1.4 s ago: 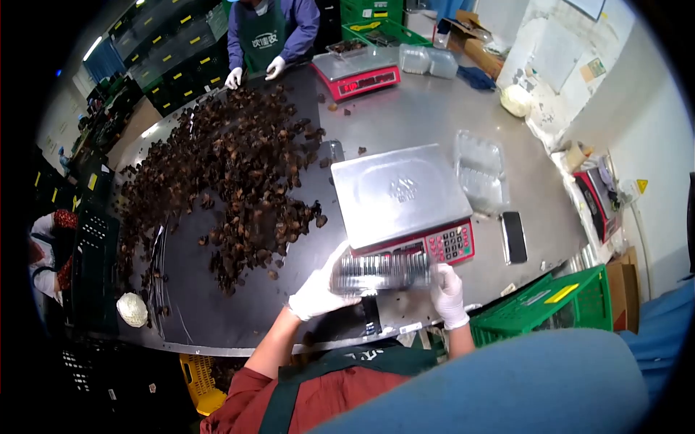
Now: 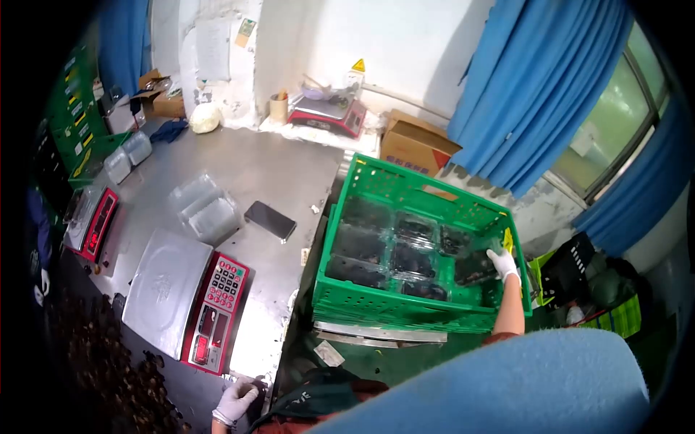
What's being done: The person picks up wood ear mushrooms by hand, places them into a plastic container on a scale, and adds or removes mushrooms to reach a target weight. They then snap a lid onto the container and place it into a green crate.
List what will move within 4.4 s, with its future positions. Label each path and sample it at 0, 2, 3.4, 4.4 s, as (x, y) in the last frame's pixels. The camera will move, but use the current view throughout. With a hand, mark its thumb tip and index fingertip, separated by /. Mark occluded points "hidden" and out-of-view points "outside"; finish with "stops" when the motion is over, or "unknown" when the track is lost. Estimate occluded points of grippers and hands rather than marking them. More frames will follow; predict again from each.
left hand: (255, 390)/(253, 382) outside outside outside
right hand: (487, 250)/(499, 247) (225, 272)/(216, 270) outside (185, 425)/(162, 412)

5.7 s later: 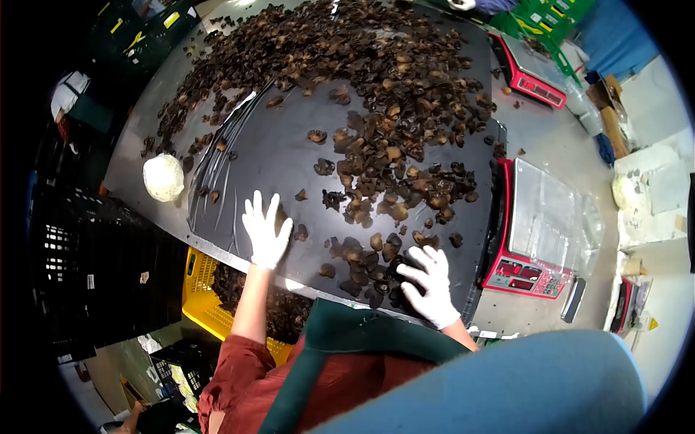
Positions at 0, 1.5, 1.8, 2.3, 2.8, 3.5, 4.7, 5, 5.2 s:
large handful of wood ear mushrooms: (375, 269) (364, 276) (364, 276) (364, 276) (359, 282) (421, 266) (546, 245) stops
left hand: (287, 221)/(282, 200) (338, 258)/(331, 241) (282, 244)/(276, 230) (276, 261)/(256, 238) (360, 305)/(361, 260) (364, 236)/(369, 241) (522, 242)/(529, 223) (409, 265)/(416, 250) (393, 272)/(394, 248)
right hand: (404, 286)/(401, 269) (403, 249)/(404, 249) (409, 246)/(403, 244) (338, 238)/(330, 234) (382, 312)/(372, 276) (433, 249)/(419, 252) (574, 254)/(581, 244) (469, 221)/(471, 207) (458, 183)/(469, 166)

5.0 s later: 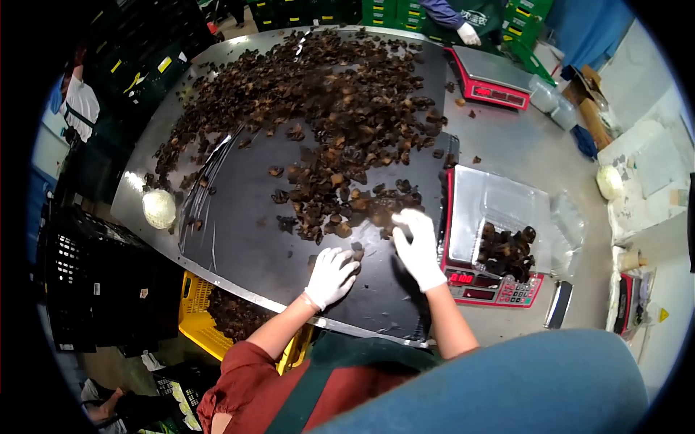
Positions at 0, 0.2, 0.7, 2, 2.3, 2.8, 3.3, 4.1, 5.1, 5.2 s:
small handful of wood ear mushrooms: hidden (385, 215) (361, 252) (357, 275) (374, 270) (357, 257) (438, 296) (541, 252) hidden hidden
left hand: (353, 279)/(357, 264) (334, 284)/(331, 262) (342, 285)/(346, 273) (344, 301)/(341, 285) (332, 288)/(332, 279) (323, 267)/(321, 254) (321, 249)/(322, 243) (517, 248)/(519, 232) (496, 257)/(498, 243) (497, 259)/(499, 244)
right hand: (398, 232)/(398, 218) (397, 199)/(408, 181) (359, 295)/(356, 277) (357, 287)/(358, 263) (365, 273)/(369, 261) (349, 261)/(355, 260) (428, 300)/(431, 290) (542, 267)/(558, 243) (531, 257)/(533, 252) (525, 257)/(528, 251)

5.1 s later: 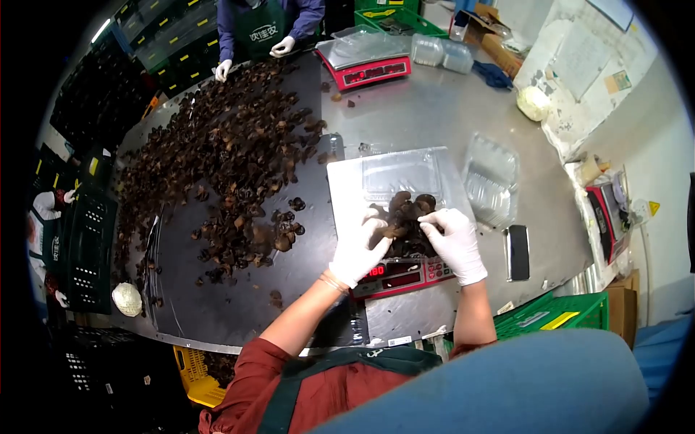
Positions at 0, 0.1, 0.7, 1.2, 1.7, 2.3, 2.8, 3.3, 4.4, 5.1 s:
clear plastic clamshell container: (404, 206) (404, 206) (404, 206) (404, 206) (404, 206) (341, 237) (294, 261) (279, 289) (487, 378) outside
large handful of wood ear mushrooms: (406, 228) (406, 228) (406, 228) (406, 228) (406, 228) hidden hidden (283, 293) (485, 375) outside
left hand: (387, 241)/(383, 226) (388, 242)/(385, 227) (257, 229)/(259, 226) (192, 370)/(196, 363) (315, 265)/(327, 254) (359, 270)/(361, 260) (299, 301)/(293, 295) (253, 328)/(237, 291) (368, 375)/(398, 348) (393, 329)/(406, 318)
right hand: (425, 226)/(426, 220) (418, 228)/(419, 221) (449, 213)/(448, 205) (453, 191)/(451, 184) (444, 175)/(443, 163) (371, 213)/(370, 201) (301, 266)/(300, 258) (316, 289)/(312, 288) (527, 405)/(547, 378) outside

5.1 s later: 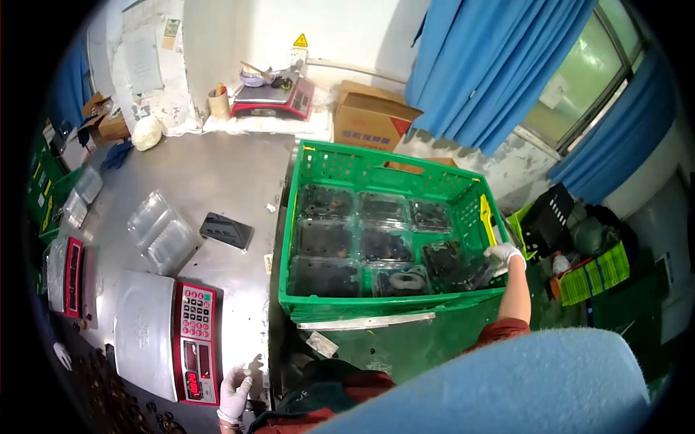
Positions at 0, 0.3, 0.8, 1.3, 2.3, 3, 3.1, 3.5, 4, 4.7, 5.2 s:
clear plastic clamshell container: (456, 267) (451, 269) (447, 281) (447, 282) hidden hidden hidden hidden hidden hidden hidden
large handful of wood ear mushrooms: (452, 268) (451, 272) (446, 283) (448, 284) hidden hidden hidden hidden hidden hidden hidden
left hand: (250, 381)/(244, 366) (256, 366)/(252, 352) (258, 363)/(256, 349) (252, 370)/(250, 357) (258, 378)/(255, 365) outside outside outside outside outside outside
right hand: (485, 253)/(492, 254) (477, 276)/(479, 283) (433, 298)/(450, 280) (451, 262)/(467, 258) (300, 204)/(295, 192) (130, 283)/(126, 274) (124, 287)/(118, 279) (123, 381)/(113, 375) outside outside outside

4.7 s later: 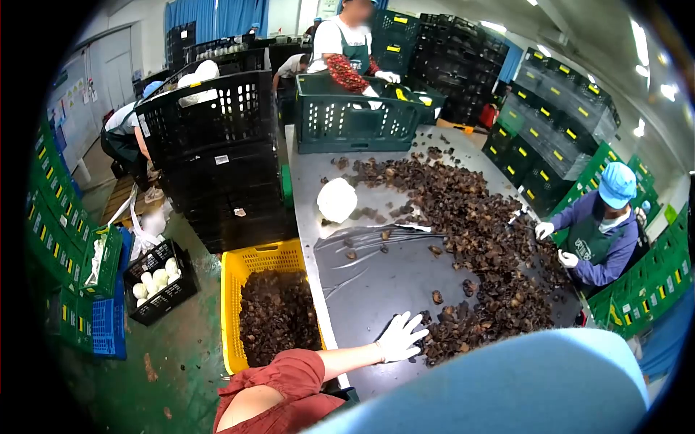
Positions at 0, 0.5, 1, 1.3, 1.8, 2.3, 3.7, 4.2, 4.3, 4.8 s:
handful of wood ear mushrooms: hidden hidden (413, 384) (413, 384) (412, 388) (419, 416) hidden (437, 409) outside hidden
left hand: (417, 350)/(425, 333) (403, 359)/(412, 342) (389, 373)/(403, 354) (378, 358)/(387, 343) (354, 353)/(365, 351) (394, 364)/(405, 354) (342, 333)/(347, 322) (379, 397)/(392, 387) (382, 406)/(394, 398) outside
right hand: (441, 373)/(466, 362) (419, 405)/(440, 389) (407, 412)/(430, 399) (402, 431)/(427, 421) (413, 405)/(425, 392) (440, 420)/(439, 417) (327, 353)/(330, 344) (443, 416)/(449, 408) outside outside

